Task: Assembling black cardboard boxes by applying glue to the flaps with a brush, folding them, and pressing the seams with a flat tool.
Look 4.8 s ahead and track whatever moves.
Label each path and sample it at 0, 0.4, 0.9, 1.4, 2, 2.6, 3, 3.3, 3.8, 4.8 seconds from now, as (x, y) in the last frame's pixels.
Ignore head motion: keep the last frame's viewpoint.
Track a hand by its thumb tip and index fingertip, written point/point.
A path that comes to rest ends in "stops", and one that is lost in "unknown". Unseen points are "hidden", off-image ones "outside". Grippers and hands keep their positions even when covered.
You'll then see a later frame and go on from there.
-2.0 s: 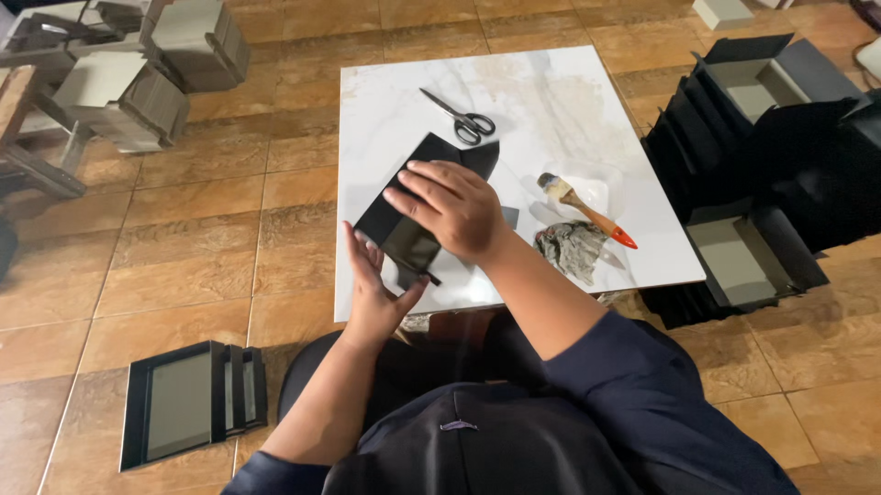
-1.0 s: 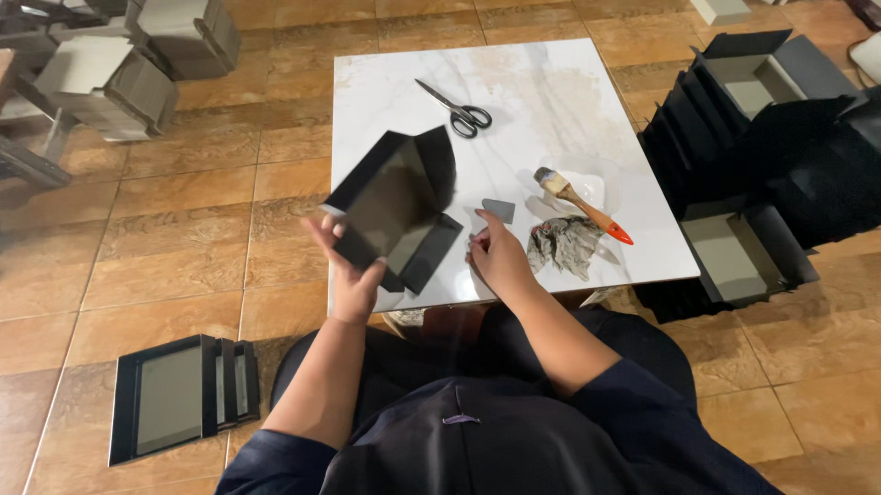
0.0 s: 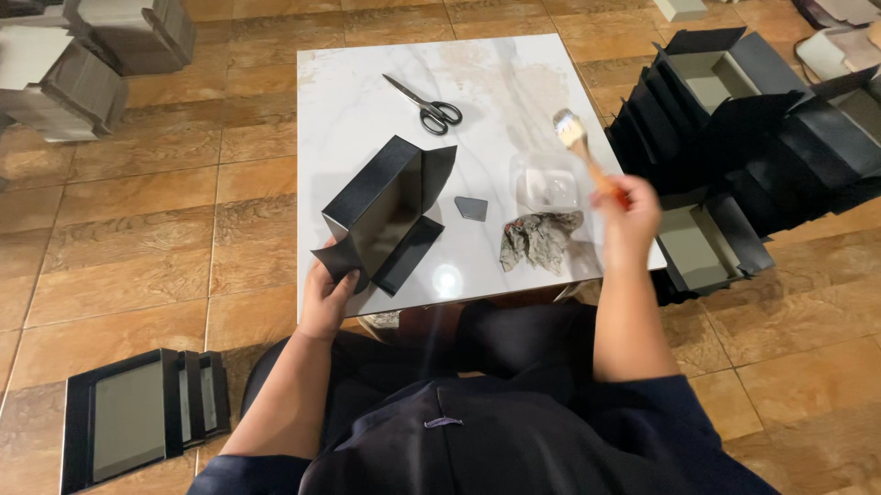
wooden brush with orange tip: (595, 168) (584, 165) (626, 174) (421, 253) (411, 246) (415, 249) (411, 245) (420, 240) (425, 245) (634, 162)
right hand: (601, 192)/(608, 179) (590, 150)/(618, 135) (648, 167)/(644, 171) (407, 260)/(403, 260) (399, 248)/(393, 246) (415, 240)/(410, 242) (397, 242)/(406, 246) (407, 235)/(418, 242) (406, 247)/(412, 243) (649, 155)/(655, 151)

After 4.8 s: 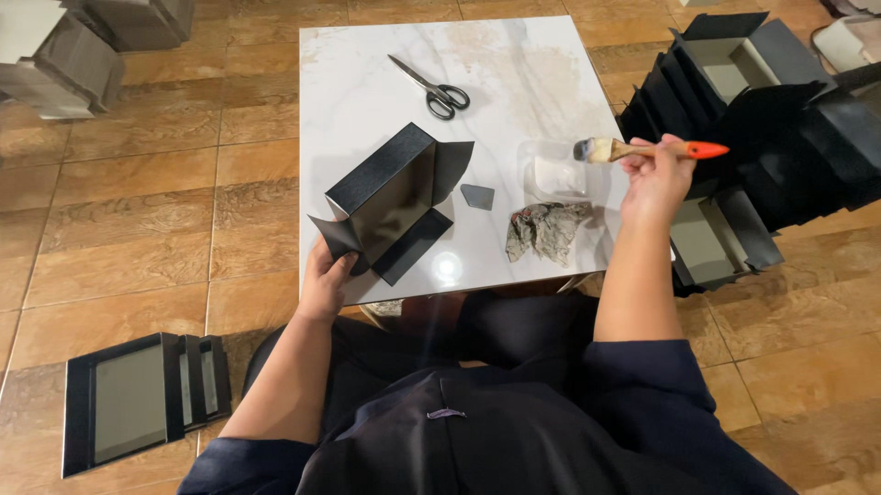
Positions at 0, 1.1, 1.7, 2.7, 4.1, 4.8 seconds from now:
wooden brush with orange tip: (648, 150) (545, 178) (435, 214) (442, 212) (401, 223) (426, 229)
right hand: (663, 143)/(669, 140) (553, 162)/(556, 168) (418, 221)/(419, 212) (428, 216)/(426, 210) (401, 230)/(403, 213) (419, 235)/(416, 231)

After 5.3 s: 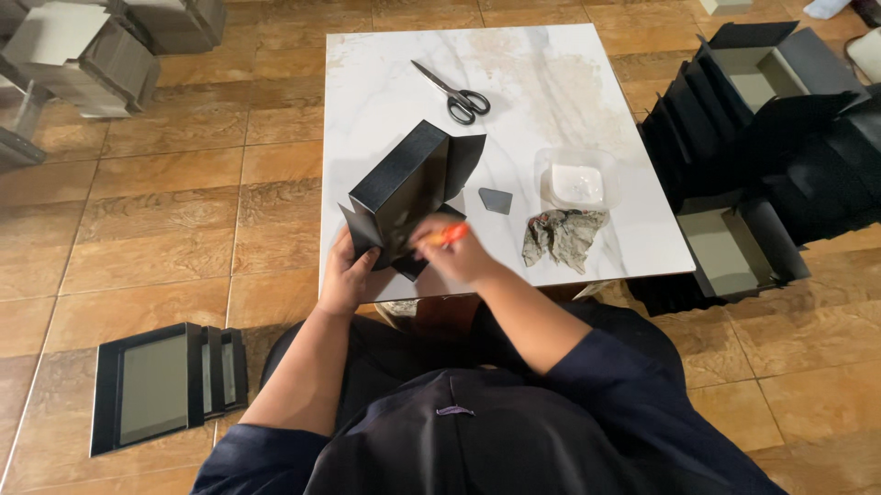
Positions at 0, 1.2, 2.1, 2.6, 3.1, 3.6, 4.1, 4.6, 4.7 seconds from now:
black cardboard box with flaps: (409, 199) (409, 201) (412, 201) (409, 200) (412, 203) (412, 203) (406, 199) (383, 216) (394, 218)
wooden brush with orange tip: (436, 239) (446, 225) (458, 214) (457, 208) (466, 213) (467, 233) (590, 202) (577, 203) (577, 203)
left hand: (380, 249)/(378, 241) (382, 250)/(380, 242) (381, 249)/(379, 241) (379, 249)/(378, 240) (378, 250)/(377, 241) (381, 250)/(379, 241) (378, 247)/(377, 232) (381, 264)/(380, 257) (406, 280)/(408, 286)
right hand: (421, 247)/(413, 241) (436, 227)/(428, 226) (449, 218)/(446, 217) (444, 208)/(445, 200) (457, 213)/(456, 211) (453, 235)/(452, 231) (612, 205)/(599, 203) (597, 208)/(585, 213) (579, 219)/(573, 220)

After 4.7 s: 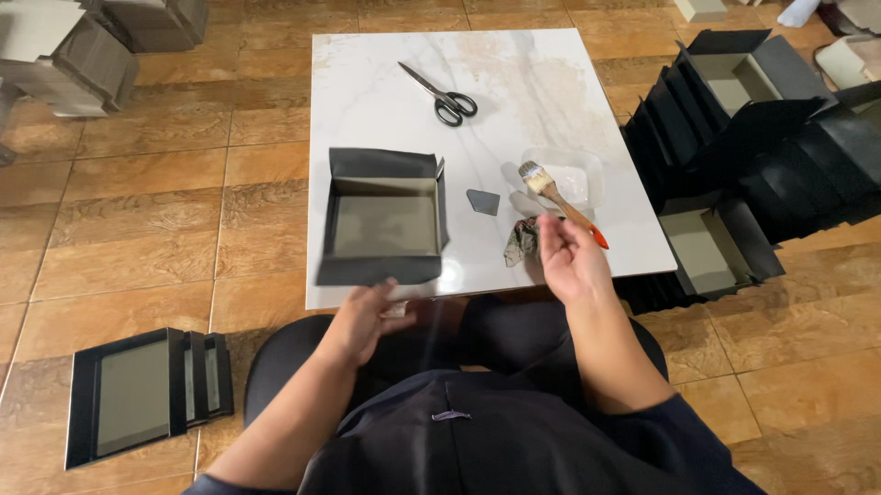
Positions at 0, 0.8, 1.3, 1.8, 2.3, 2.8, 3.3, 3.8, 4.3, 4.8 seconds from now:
crumpled grey rag: (524, 242) (517, 256) (498, 240) (429, 262) (417, 191) (419, 240) (422, 227) (415, 190) (424, 256) (417, 192)
left hand: (395, 282)/(397, 288) (454, 221)/(430, 231) (412, 243)/(394, 243) (420, 241)/(403, 246) (419, 242)/(403, 248) (416, 236)/(406, 244) (413, 246)/(402, 248) (419, 245)/(403, 246) stops
right hand: (565, 220)/(560, 221) (524, 259)/(520, 248) (492, 251)/(496, 242) (426, 261)/(426, 261) (423, 193)/(421, 192) (433, 244)/(431, 244) (428, 229)/(425, 230) (421, 189)/(420, 185) (424, 263)/(430, 261) (421, 195)/(420, 192)

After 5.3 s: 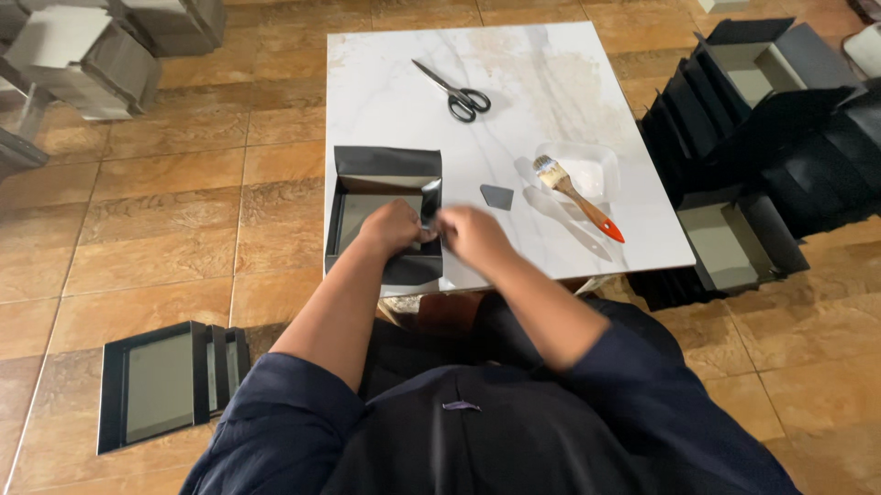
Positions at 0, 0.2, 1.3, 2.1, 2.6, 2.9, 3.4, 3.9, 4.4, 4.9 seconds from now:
crumpled grey rag: (434, 224) (433, 185) (435, 227) (437, 185) (439, 247) (434, 185) (440, 245) (439, 215) (436, 186) (442, 254)
left hand: (425, 237)/(413, 243) (437, 239)/(420, 240) (426, 238)/(420, 240) (416, 248)/(410, 211) stops
right hand: (441, 229)/(440, 229) (437, 185)/(437, 182) (445, 231)/(441, 228) (440, 187)/(438, 183) (445, 252)/(440, 254) (440, 182)/(435, 183) (446, 250)/(442, 255) (447, 217)/(441, 220) (441, 185)/(434, 187) (443, 254)/(442, 256)

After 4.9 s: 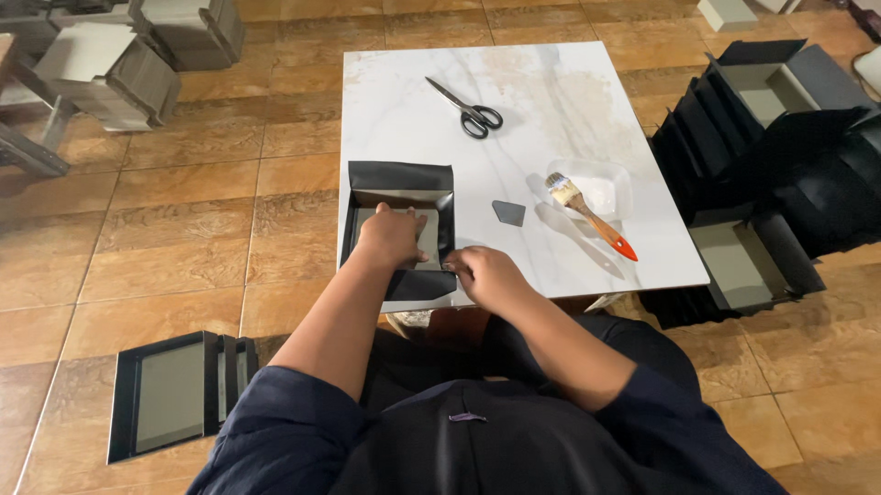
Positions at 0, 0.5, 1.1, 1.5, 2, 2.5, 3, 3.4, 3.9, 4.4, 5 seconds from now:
black cardboard box with flaps: (399, 231) (399, 230) (397, 230) (400, 231) (399, 230) (398, 233) (398, 234) (398, 234) (400, 231) (418, 210) (437, 209)
crumpled grey rag: (452, 265) (446, 197) (447, 232) (449, 230) (449, 223) (452, 264) (472, 273) (472, 307) (507, 270) (508, 257) (432, 262)
left hand: (428, 262)/(422, 220) (429, 260)/(421, 221) (425, 261)/(421, 220) (427, 263)/(422, 222) (432, 264)/(413, 217) (422, 264)/(421, 223) (469, 284)/(464, 265) (473, 301)/(462, 308) (356, 247)/(339, 247) (412, 192)/(388, 184) (398, 196)/(419, 180)
right hand: (452, 266)/(451, 268) (450, 197)/(445, 196) (457, 232)/(452, 235) (456, 233)/(450, 235) (456, 228)/(446, 224) (451, 268)/(447, 263) (496, 264)/(490, 258) (498, 306)/(485, 259) (510, 269)/(513, 266) (511, 284)/(507, 271) (431, 280)/(423, 266)

